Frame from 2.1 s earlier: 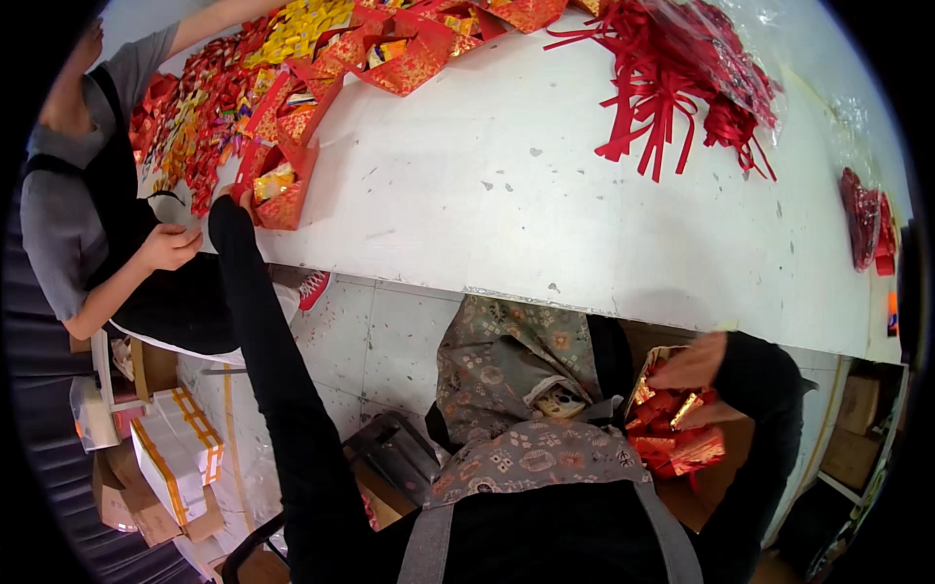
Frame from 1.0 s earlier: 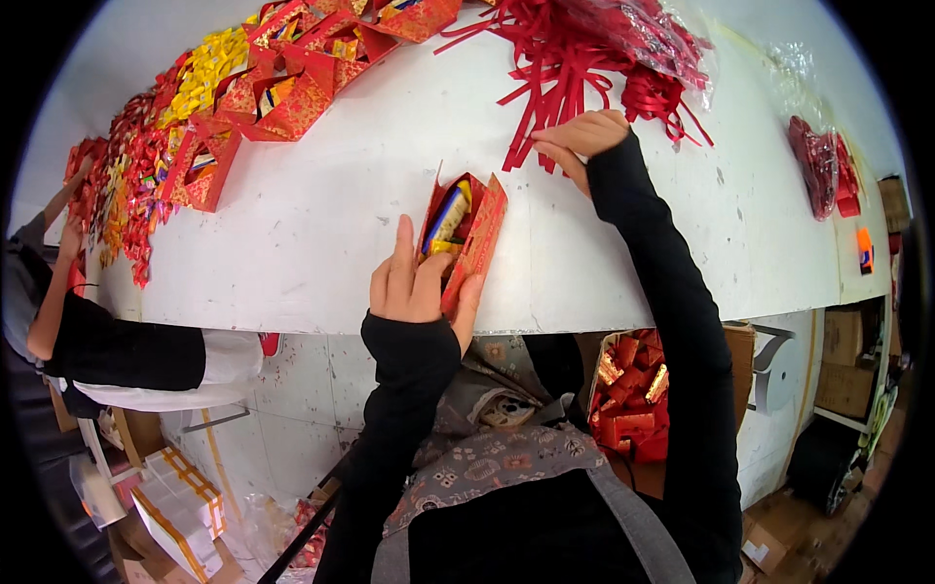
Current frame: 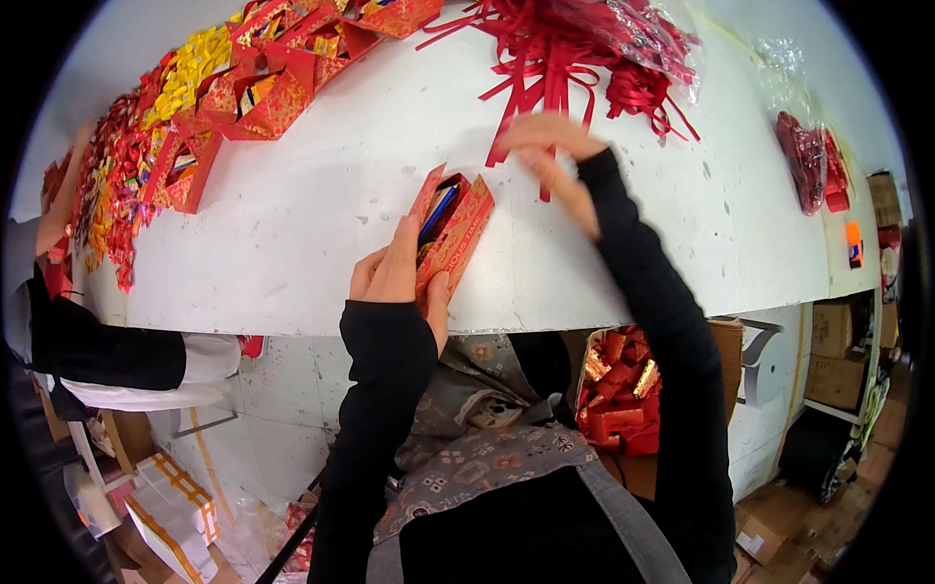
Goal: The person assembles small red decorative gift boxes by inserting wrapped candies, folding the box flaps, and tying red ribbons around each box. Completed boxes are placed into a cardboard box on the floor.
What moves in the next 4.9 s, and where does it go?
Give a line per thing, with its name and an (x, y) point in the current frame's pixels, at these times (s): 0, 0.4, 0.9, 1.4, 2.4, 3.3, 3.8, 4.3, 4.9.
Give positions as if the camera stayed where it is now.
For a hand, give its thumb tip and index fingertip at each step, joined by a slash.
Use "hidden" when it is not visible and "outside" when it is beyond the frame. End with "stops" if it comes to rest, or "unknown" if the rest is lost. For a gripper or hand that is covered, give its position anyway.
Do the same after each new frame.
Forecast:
red and gold gift box: (450, 234) (452, 235) (441, 248) (435, 245) (450, 265) (420, 324) (428, 322) (418, 289) (392, 247)
red ribbon: (548, 168) (526, 210) (536, 237) (456, 274) (444, 252) (423, 271) (421, 267) (413, 241) (408, 282)
left hand: (436, 279)/(403, 219) (437, 267)/(413, 228) (427, 280)/(398, 237) (428, 282)/(405, 240) (421, 249)/(418, 250) (412, 162)/(432, 135) (389, 219)/(435, 199) (371, 246)/(377, 220) (378, 270)/(413, 217)
right hand: (514, 172)/(506, 163) (544, 206)/(535, 203) (543, 243)/(547, 230) (445, 257)/(470, 249) (448, 266)/(471, 249) (425, 240)/(392, 226) (494, 281)/(454, 274) (445, 204)/(434, 193) (433, 235)/(413, 198)

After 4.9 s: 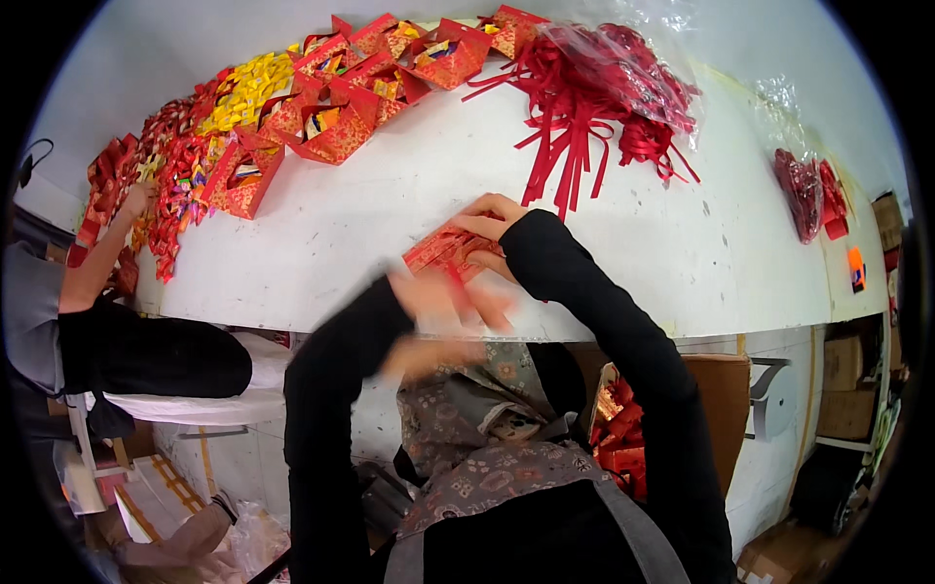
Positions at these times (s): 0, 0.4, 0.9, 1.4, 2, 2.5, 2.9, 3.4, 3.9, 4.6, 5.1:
red and gold gift box: (450, 255) (448, 263) (490, 278) (506, 272) (506, 255) (492, 277) (491, 278) (484, 290) (493, 272) (489, 280) (511, 310)
red ribbon: (460, 285) (460, 292) (472, 258) (499, 266) (487, 276) (502, 257) (496, 263) (493, 265) (488, 263) (487, 269) (548, 329)
left hand: (453, 256)/(475, 227) (458, 286)/(451, 288) (457, 274)/(455, 263) (491, 289)/(458, 247) (483, 261)/(485, 246) (476, 258)/(484, 249) (481, 269)/(479, 252) (470, 262)/(472, 256) (455, 271)/(451, 269) (445, 295)/(444, 291) (273, 190)/(245, 177)
right hand: (478, 256)/(464, 223) (473, 273)/(472, 238) (475, 252)/(470, 252) (436, 146)/(427, 148) (500, 287)/(504, 281) (503, 249)/(500, 240) (502, 264)/(496, 251) (507, 259)/(492, 244) (508, 258)/(510, 237) (524, 244)/(528, 224) (530, 307)/(534, 292)

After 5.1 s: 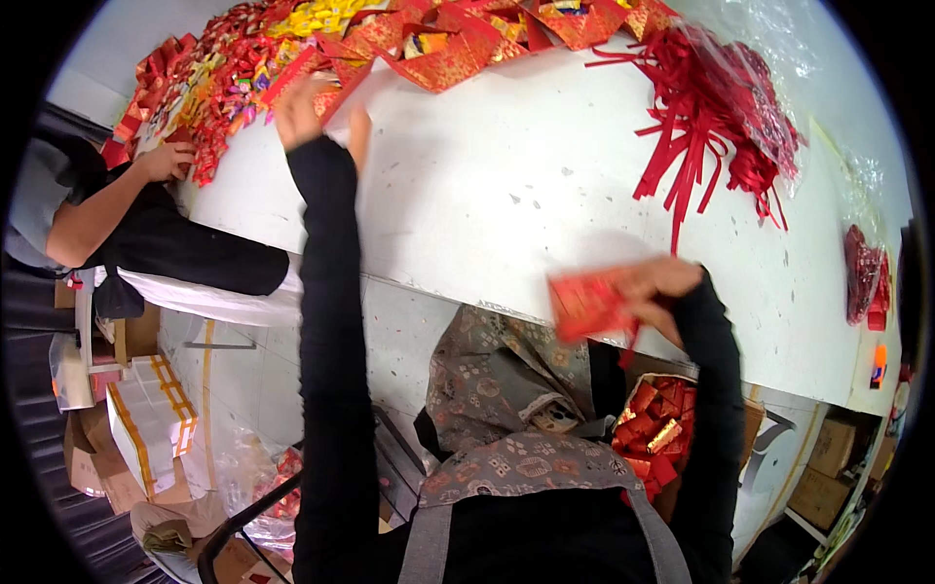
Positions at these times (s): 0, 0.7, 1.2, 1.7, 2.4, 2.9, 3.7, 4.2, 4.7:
red and gold gift box: (314, 85) (563, 223) (595, 251) (596, 253) (594, 262) (588, 270) (610, 297) (572, 297) (575, 306)
red ribbon: (679, 222) (679, 222) (679, 222) (609, 271) (596, 272) (586, 261) (597, 286) (592, 187) (549, 257)
left hand: (360, 102)/(330, 81) (492, 170)/(465, 142) (553, 269)/(566, 213) (564, 285)/(565, 241) (560, 282)/(566, 237) (562, 296)/(563, 246) (362, 120)/(385, 137) (549, 172)/(573, 120) (561, 248)/(572, 234)
right hand: (616, 304)/(625, 290) (605, 297)/(607, 282) (695, 285)/(686, 281) (599, 286)/(605, 290) (588, 286)/(597, 300) (581, 277)/(591, 290) (709, 341)/(708, 293) (582, 219)/(575, 200) (598, 313)/(603, 320)

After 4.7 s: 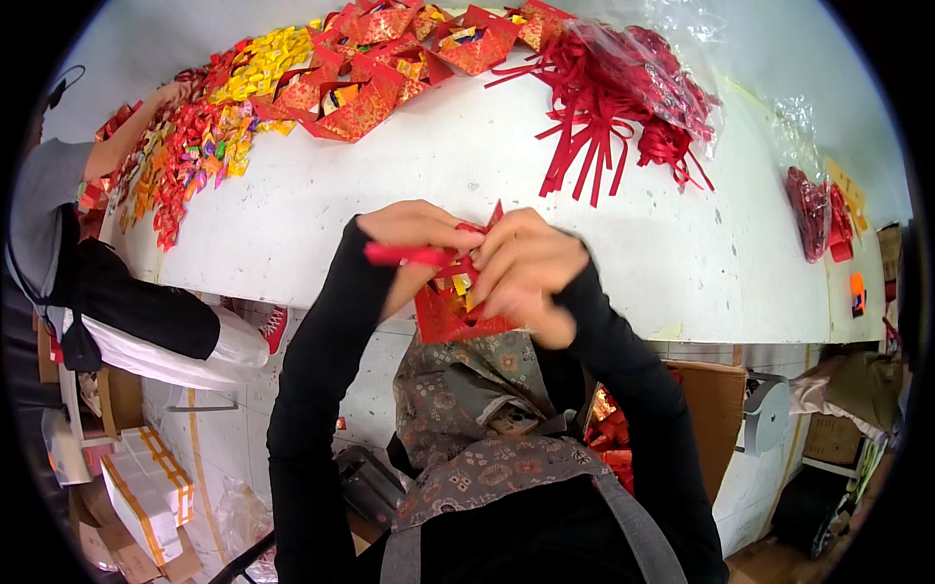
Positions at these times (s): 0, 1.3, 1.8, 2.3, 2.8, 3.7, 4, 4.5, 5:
red and gold gift box: (465, 292) (438, 237) (443, 255) (463, 266) (531, 239) (494, 259) (494, 255) (483, 268) (497, 259)
red ribbon: (431, 254) (434, 235) (450, 238) (452, 234) (471, 236) (505, 240) (502, 236) (486, 235) (482, 235)
left hand: (453, 249)/(464, 235) (435, 258)/(422, 259) (441, 266)/(440, 256) (443, 252)/(440, 242) (484, 259)/(474, 230) (473, 236)/(483, 226) (475, 251)/(476, 242) (477, 245)/(483, 235) (463, 246)/(461, 236)
right hand: (493, 296)/(502, 303) (467, 241)/(459, 215) (463, 232)/(456, 223) (489, 174)/(458, 179) (370, 258)/(345, 240) (501, 240)/(501, 226) (501, 244)/(503, 232) (498, 240)/(504, 233) (497, 234)/(495, 218)

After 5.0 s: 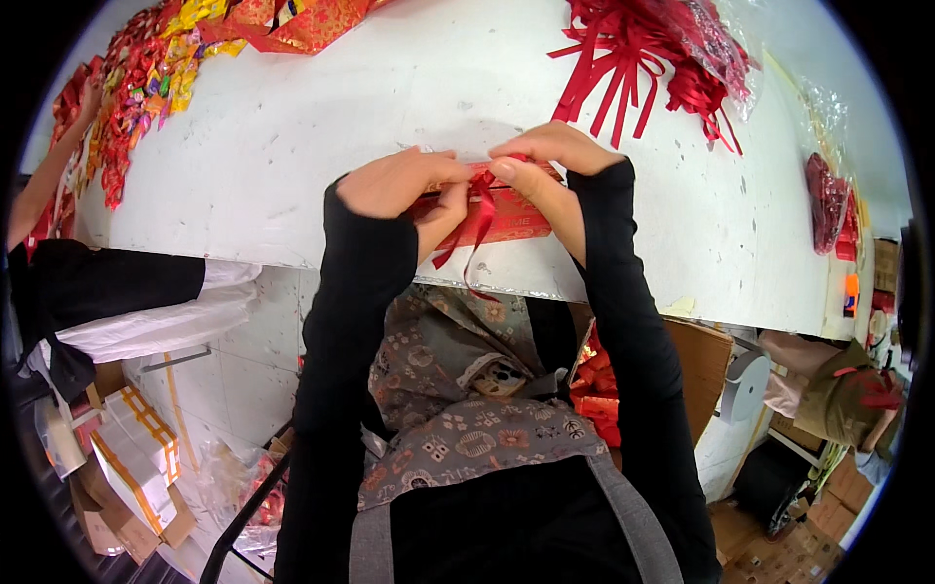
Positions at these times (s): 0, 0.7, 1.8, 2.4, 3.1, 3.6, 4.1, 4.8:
red and gold gift box: (494, 207) (462, 220) hidden hidden hidden hidden hidden hidden
red and gold gift box: (299, 22) (299, 22) (469, 185) (481, 194) (480, 192) (482, 192) (484, 189) (464, 190)
red ribbon: (484, 187) (468, 204) hidden hidden hidden hidden hidden hidden
red ribbon: hidden hidden hidden (598, 112) (604, 155) (507, 243) (498, 238) (501, 266)
left hand: (448, 186)/(447, 173) (400, 215)/(397, 230) (447, 233)/(444, 163) (452, 239)/(439, 187) (453, 230)/(441, 186) (464, 245)/(449, 191) (456, 240)/(455, 189) (442, 257)/(418, 193)
right hand: (497, 175)/(495, 153) (518, 189)/(536, 188) (471, 249)/(458, 241) (596, 101)/(592, 95) (600, 163)/(599, 162) (493, 206)/(503, 242) (510, 223)/(502, 236) (492, 226)/(492, 244)

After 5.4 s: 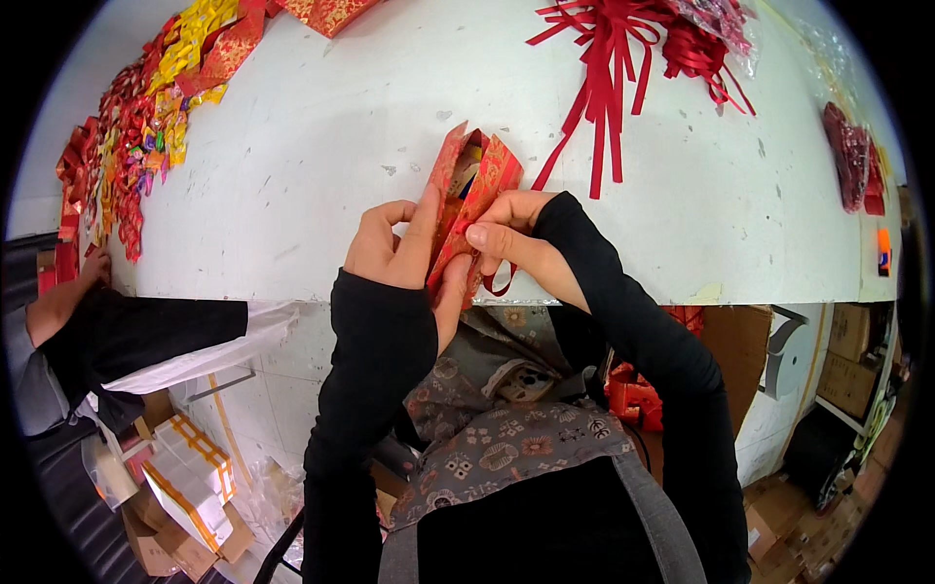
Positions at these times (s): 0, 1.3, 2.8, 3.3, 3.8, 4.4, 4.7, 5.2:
red and gold gift box: (467, 204) (461, 210) (402, 289) (425, 259) (425, 210) (425, 191) (399, 203) (431, 223)
red ribbon: (497, 277) (490, 267) (416, 137) (417, 168) (349, 216) (418, 199) (420, 221) (448, 202)
left hand: (452, 264)/(429, 191) (422, 201)/(426, 212) (373, 169)/(413, 169) (392, 211)/(399, 196) (283, 167)/(304, 175) (422, 253)/(410, 229) (418, 247)/(428, 245) (429, 233)/(438, 223)
right hand: (474, 229)/(483, 249) (455, 223)/(473, 236) (409, 206)/(415, 169) (424, 174)/(384, 157) (532, 114)/(526, 135) (450, 198)/(452, 151) (439, 215)/(427, 174) (444, 194)/(437, 182)

